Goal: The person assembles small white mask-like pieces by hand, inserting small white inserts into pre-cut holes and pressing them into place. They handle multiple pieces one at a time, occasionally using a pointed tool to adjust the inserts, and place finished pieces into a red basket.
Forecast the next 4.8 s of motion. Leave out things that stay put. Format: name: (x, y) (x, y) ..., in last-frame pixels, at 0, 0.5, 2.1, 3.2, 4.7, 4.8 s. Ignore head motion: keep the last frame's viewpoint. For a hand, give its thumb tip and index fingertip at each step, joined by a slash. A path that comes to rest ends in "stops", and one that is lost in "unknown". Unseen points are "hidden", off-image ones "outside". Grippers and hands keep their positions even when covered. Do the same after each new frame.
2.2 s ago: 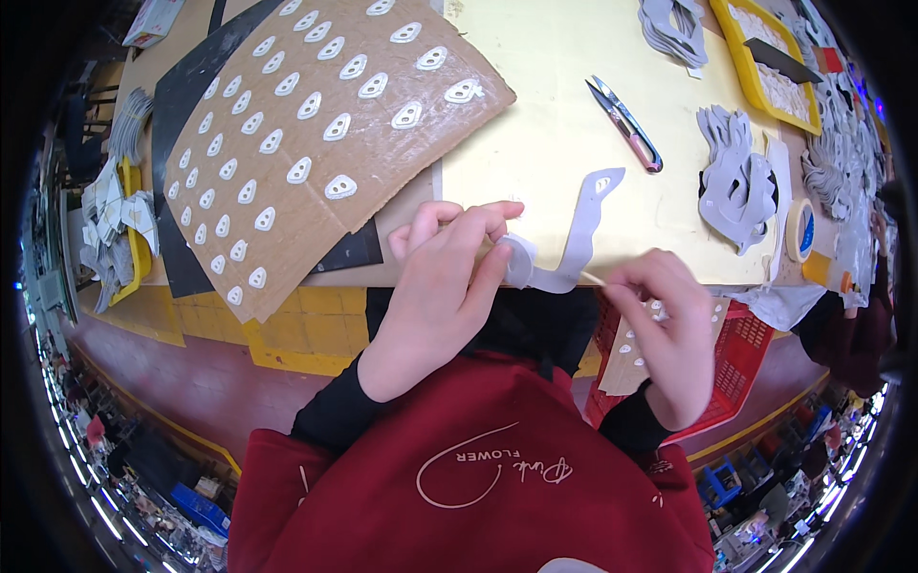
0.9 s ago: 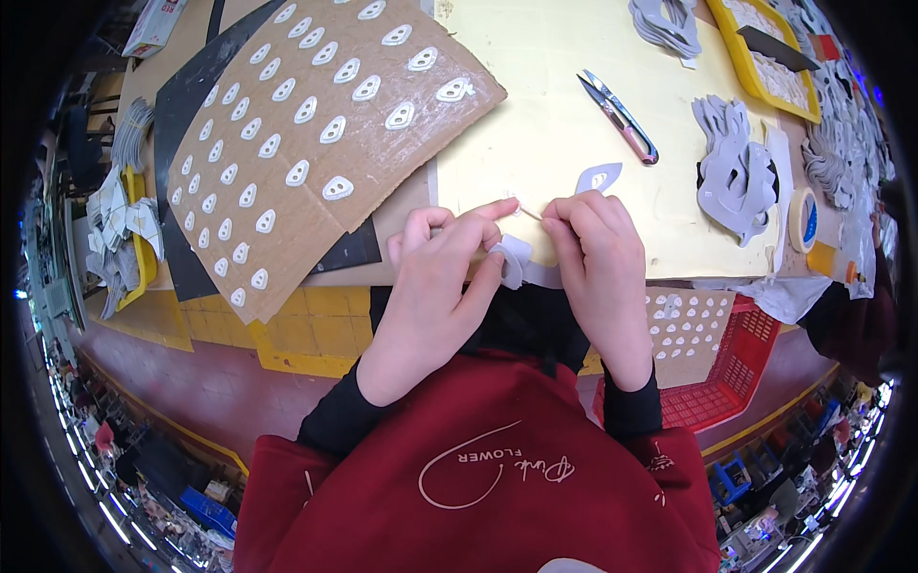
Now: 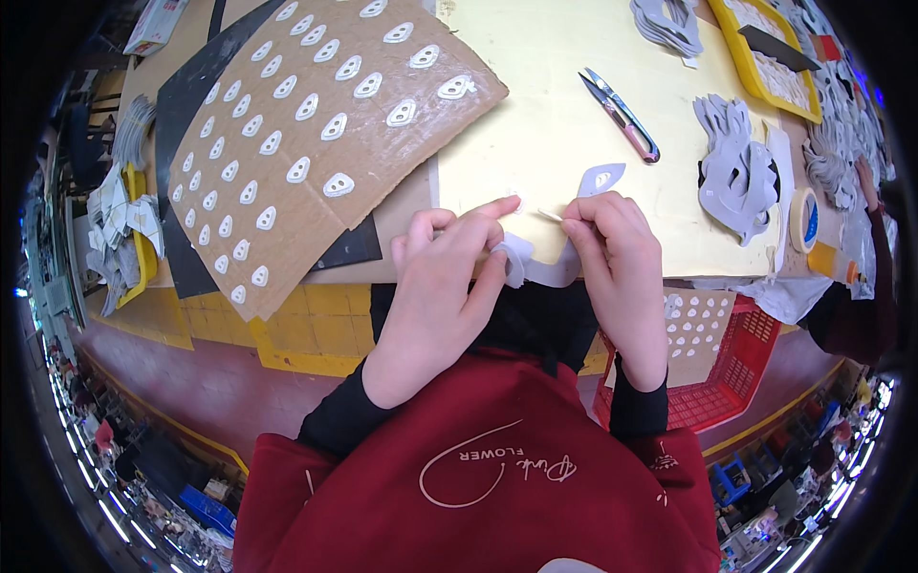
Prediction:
wooden toothpick: (554, 218) (535, 215) (541, 212) (657, 202) (532, 205) (532, 205)
left hand: (494, 260)/(491, 253) (494, 255)/(491, 247) (493, 257)/(490, 247) (490, 290)/(490, 280) (510, 269)/(510, 256) (509, 267)/(510, 255)
right hand: (570, 224)/(573, 216) (550, 224)/(553, 219) (561, 222)/(562, 217) (578, 277)/(591, 217) (561, 228)/(562, 216) (559, 226)/(560, 214)

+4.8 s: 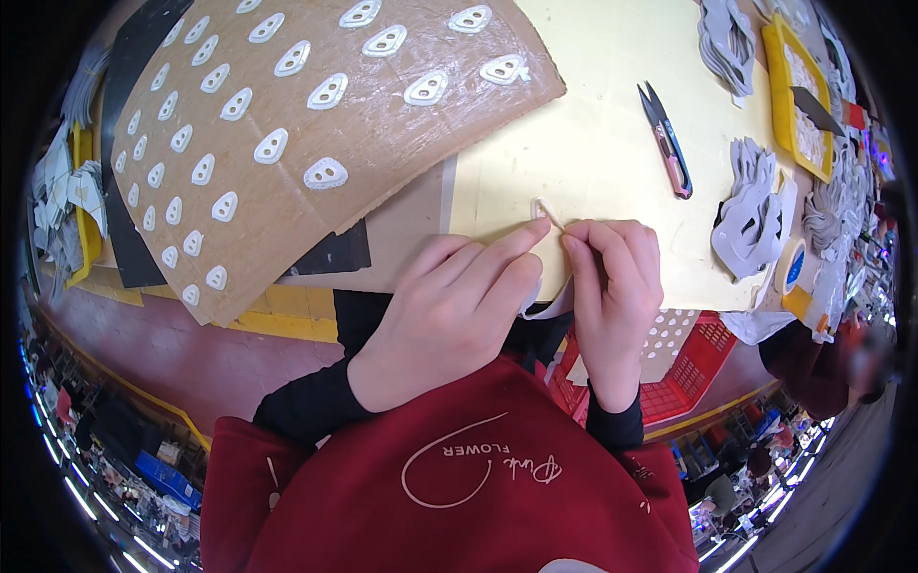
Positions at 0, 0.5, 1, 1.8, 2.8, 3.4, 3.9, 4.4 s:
long grey mask-like strip: (556, 307) (554, 308) (566, 300) (573, 300) (537, 311) (521, 305) (514, 307) (516, 293)
wooden toothpick: (555, 222) (551, 213) (588, 204) hidden (689, 208) stops
left hand: (513, 282)/(519, 272) (516, 276)/(524, 261) (511, 275)/(527, 251) (543, 300)/(540, 286) (494, 239)/(484, 227) (511, 208)/(501, 202) (509, 203)/(503, 201) (519, 247)/(517, 229)
right hand: (571, 241)/(577, 231) (565, 224)/(572, 217) (599, 217)/(602, 211) (718, 260)/(727, 250) (539, 273)/(557, 239) (527, 263)/(543, 252) (523, 261)/(537, 245) (552, 259)/(578, 231)

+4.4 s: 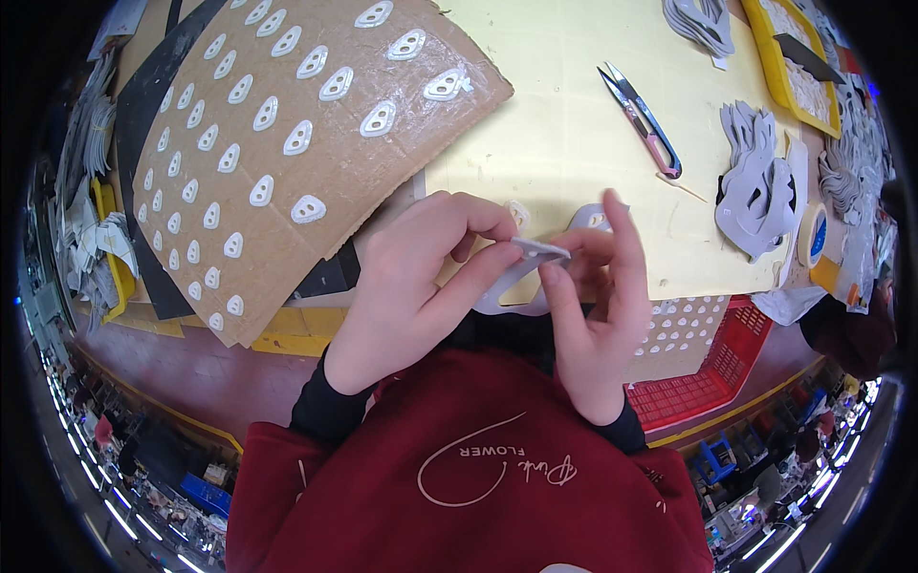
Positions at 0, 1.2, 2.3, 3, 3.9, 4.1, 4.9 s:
long grey mask-like strip: (502, 298) (493, 298) (491, 298) (491, 300) (491, 297) (493, 300) (527, 332)
small white two-hole insert: (518, 216) (518, 216) (518, 216) (516, 219) (514, 216) (517, 218) (560, 276)
left hand: (498, 252)/(495, 235) (490, 216)/(482, 210) (494, 201)/(481, 199) (489, 215)/(485, 197) (493, 214)/(490, 178) (503, 223)/(506, 185) (541, 274)/(532, 199)
right hand: (539, 261)/(560, 229) (526, 248)/(536, 258) (526, 245)/(531, 218) (529, 237)/(537, 224) (556, 227)/(551, 196) (557, 241)/(562, 206) (563, 268)/(557, 249)

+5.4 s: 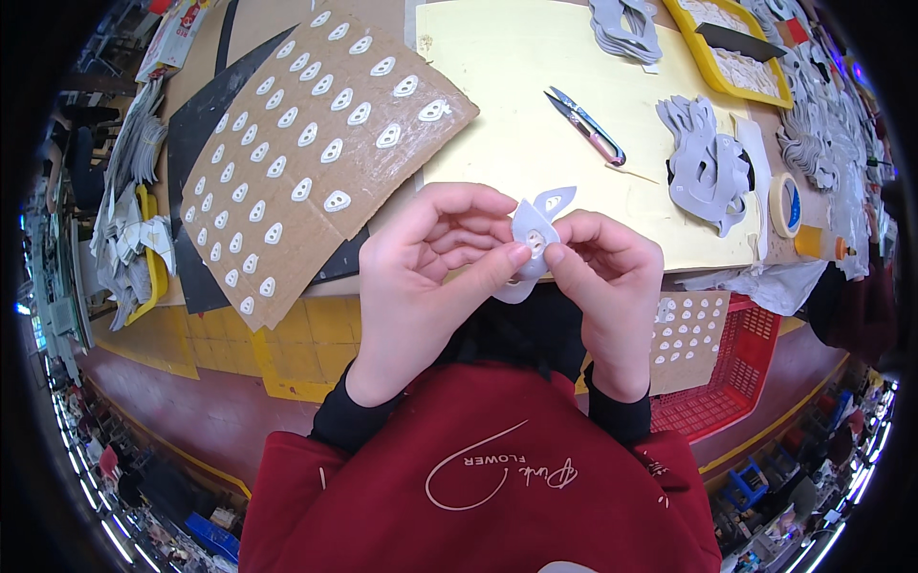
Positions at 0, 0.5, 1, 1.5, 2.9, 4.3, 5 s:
long grey mask-like strip: (516, 288) (520, 285) (534, 275) (510, 282) (524, 279) (515, 287) (516, 282)
small white two-hole insert: (535, 242) (537, 245) (542, 252) (527, 238) (535, 253) (524, 231) (540, 221)
left hand: (522, 251)/(503, 199) (526, 255)/(501, 207) (524, 264)/(501, 216) (512, 244)/(479, 210) (522, 255)/(523, 249) (518, 237)/(518, 227) (518, 240)/(519, 233)
right hand: (540, 248)/(537, 241) (540, 252)/(534, 239) (537, 256)/(532, 247) (532, 257)/(523, 237) (540, 251)/(550, 256) (529, 244)/(537, 244) (532, 241)/(544, 243)

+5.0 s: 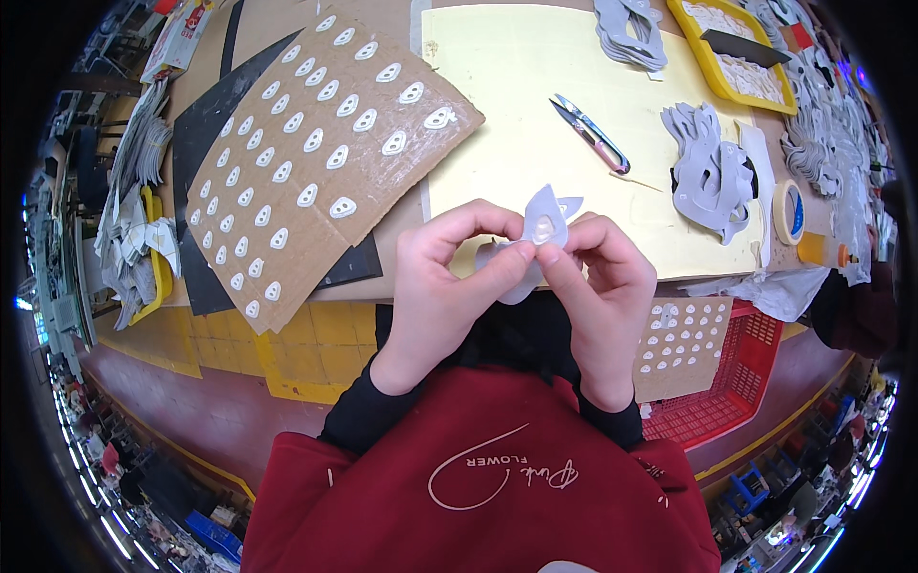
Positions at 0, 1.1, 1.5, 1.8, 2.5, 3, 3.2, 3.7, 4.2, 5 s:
long grey mask-like strip: (519, 289) (542, 268) (511, 254) (514, 258) (541, 281) (540, 300) (533, 308) (525, 287) (525, 287) (527, 294)
small white two-hole insert: (544, 229) (552, 246) (545, 242) (551, 239) (542, 252) (545, 284) (539, 292) (533, 257) (534, 263) (539, 268)
left hand: (522, 248)/(523, 241) (534, 261)/(537, 249) (529, 258)/(529, 242) (531, 260)/(528, 244) (534, 263)/(523, 276) (535, 277)/(531, 286) (527, 280)/(526, 277) (530, 263)/(529, 242) (522, 268)/(522, 259) (524, 274)/(523, 261)
right hand: (536, 250)/(547, 251) (550, 254)/(560, 255) (544, 256)/(549, 248) (545, 255)/(550, 246) (552, 264)/(546, 269) (548, 286)/(548, 304) (544, 291)/(546, 310) (554, 254)/(542, 251) (544, 264)/(538, 264) (540, 274)/(539, 279)

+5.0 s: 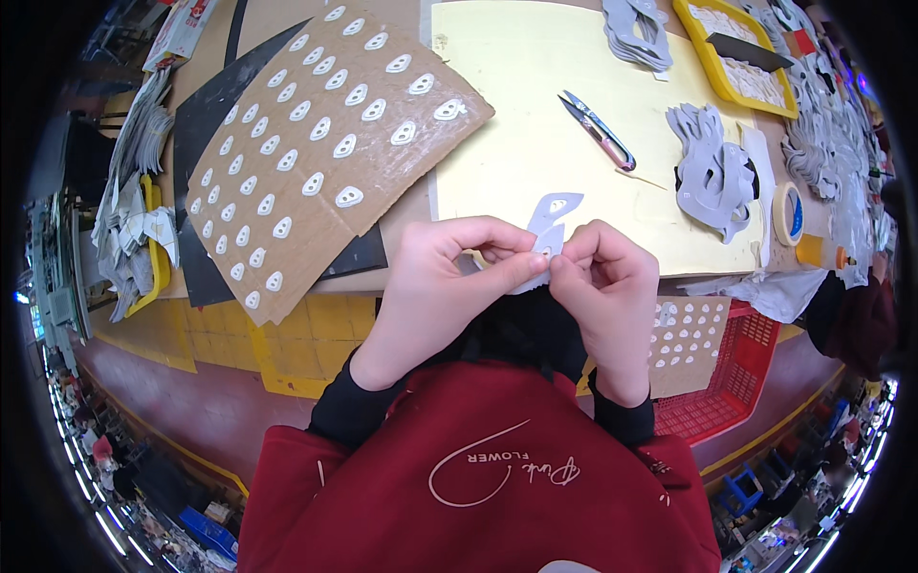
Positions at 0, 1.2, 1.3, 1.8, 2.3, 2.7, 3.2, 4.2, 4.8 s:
long grey mask-like strip: (534, 281) (511, 251) (510, 252) (527, 260) (520, 271) (536, 283) (535, 305) (536, 309) (529, 296)
small white two-hole insert: (546, 255) (557, 249) (554, 248) (547, 233) (533, 247) (536, 264) (537, 283) (540, 295) (533, 264)
left hand: (532, 260)/(531, 248) (544, 257)/(555, 200) (544, 257)/(557, 197) (522, 234)/(522, 192) (517, 231)/(518, 229) (521, 254)/(519, 270) (537, 270)/(523, 298) (539, 286)/(512, 300) (524, 250)/(515, 274)
right hand: (547, 261)/(546, 267) (563, 248)/(555, 244) (563, 246)/(554, 241) (550, 238)/(549, 223) (541, 250)/(535, 247) (546, 258)/(542, 268) (539, 284)/(531, 300) (535, 294)/(533, 304) (531, 280)/(515, 289)

